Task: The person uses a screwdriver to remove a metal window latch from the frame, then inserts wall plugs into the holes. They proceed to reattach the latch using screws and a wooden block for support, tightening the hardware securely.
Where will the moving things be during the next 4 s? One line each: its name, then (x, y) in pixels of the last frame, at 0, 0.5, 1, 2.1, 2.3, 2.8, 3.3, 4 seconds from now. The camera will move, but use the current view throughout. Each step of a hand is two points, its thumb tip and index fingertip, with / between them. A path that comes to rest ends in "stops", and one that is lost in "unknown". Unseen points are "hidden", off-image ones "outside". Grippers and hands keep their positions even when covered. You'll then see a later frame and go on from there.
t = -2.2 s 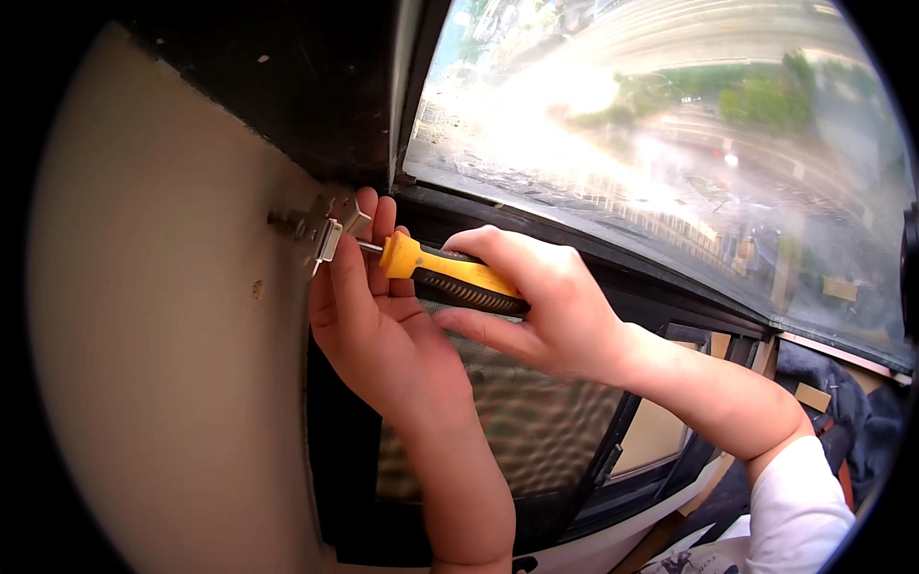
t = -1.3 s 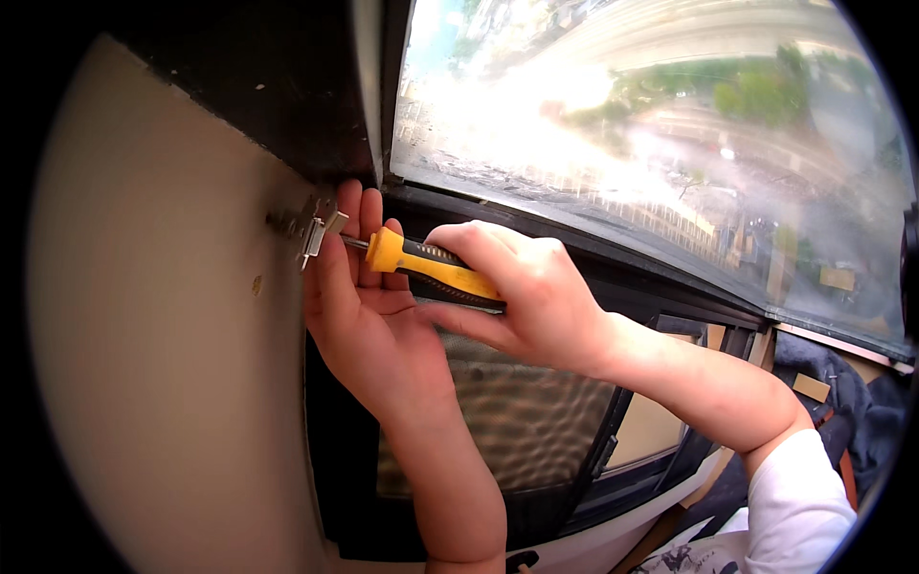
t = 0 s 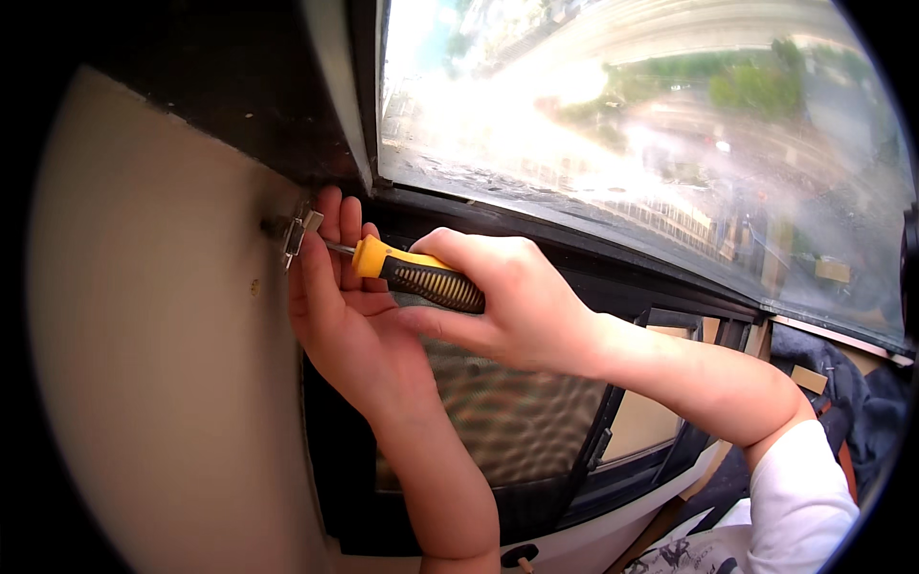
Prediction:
yellow and black screwdriver: (392, 265) (388, 247) (422, 321) (788, 445) (852, 443) hidden hidden hidden
wooden block: (808, 379) (808, 379) (808, 379) (808, 379) (808, 379) (808, 379) (804, 377) (798, 438)
left hand: (298, 238)/(315, 206) (317, 293)/(317, 274) (263, 257)/(253, 236) unknown
right hand: (403, 289)/(423, 282) (398, 268)/(419, 259) (424, 304)/(458, 345) (787, 458)/(792, 453) (849, 458)/(854, 451) unknown

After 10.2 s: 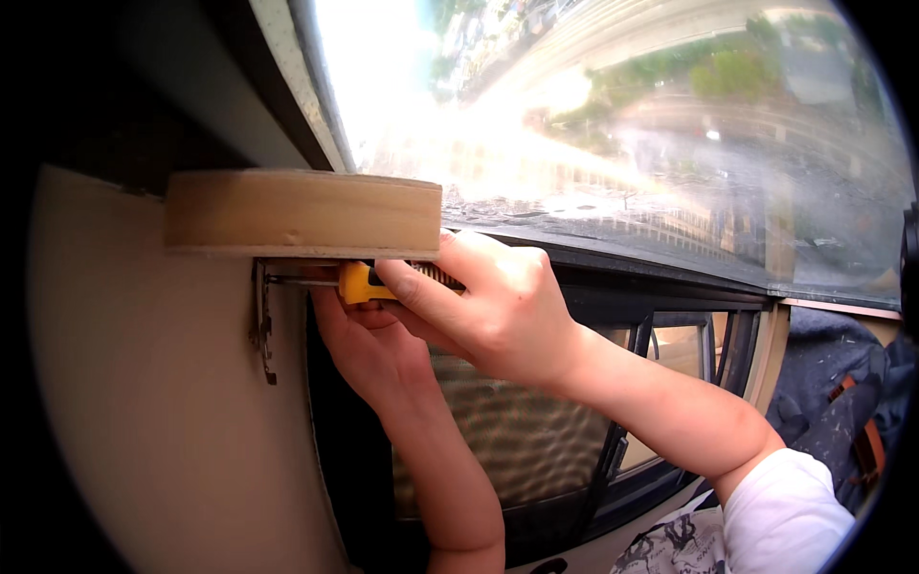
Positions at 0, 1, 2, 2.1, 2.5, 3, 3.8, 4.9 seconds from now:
yellow and black screwdriver: (365, 281) (363, 297) (354, 311) (364, 301) (354, 307) (359, 313) (354, 298) (358, 296)
wooden block: (304, 215) (306, 214) (305, 221) (315, 211) (314, 224) (320, 219) (336, 203) (310, 207)
left hand: (314, 272)/(332, 247) (311, 278)/(335, 255) (312, 279)/(333, 268) (321, 274)/(340, 263) (316, 281)/(338, 263) (315, 278)/(339, 266) (315, 278)/(339, 261) (326, 266)/(347, 249)
right hand: (412, 301)/(396, 264) (384, 319)/(382, 286) (361, 310)/(364, 324) (374, 321)/(373, 286) (369, 311)/(370, 306) (368, 326)/(370, 314) (354, 313)/(361, 321) (373, 307)/(378, 272)

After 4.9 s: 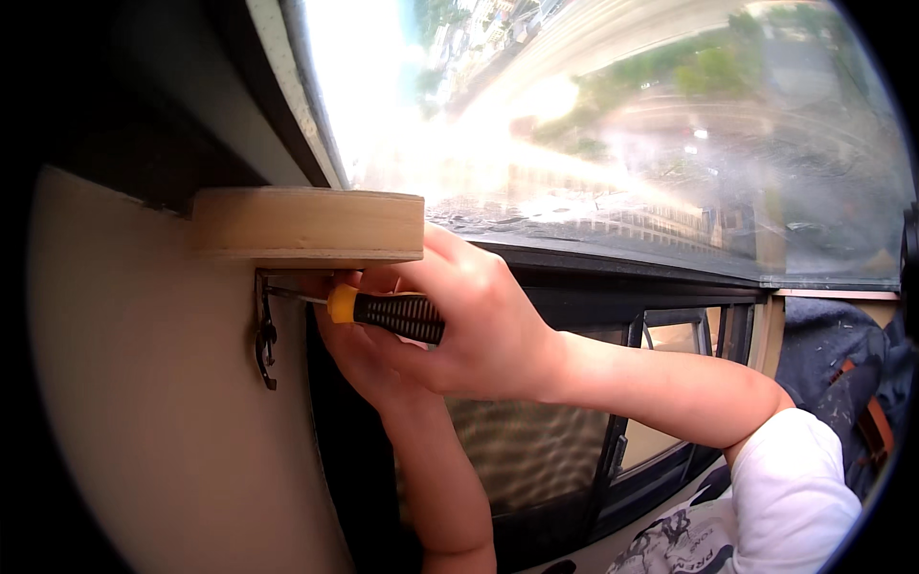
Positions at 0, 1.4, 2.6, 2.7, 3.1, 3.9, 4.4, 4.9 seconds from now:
yellow and black screwdriver: (356, 307) (351, 306) (342, 309) (339, 309) (339, 314) (436, 333) (422, 352) (378, 359)
wooden block: (307, 227) (308, 235) (314, 227) (308, 232) (291, 225) (455, 159) (359, 170) (286, 185)
left hand: (325, 282)/(344, 266) (329, 292)/(348, 264) (328, 295)/(343, 278) (328, 295)/(344, 277) (314, 291)/(340, 279) (295, 285)/(328, 257) (346, 287)/(338, 256) (346, 289)/(297, 277)
right hand: (371, 317)/(374, 285) (365, 327)/(380, 312) (345, 310)/(366, 348) (351, 319)/(362, 328) (355, 329)/(386, 346) (449, 302)/(389, 269) (431, 303)/(402, 285) (369, 343)/(378, 309)

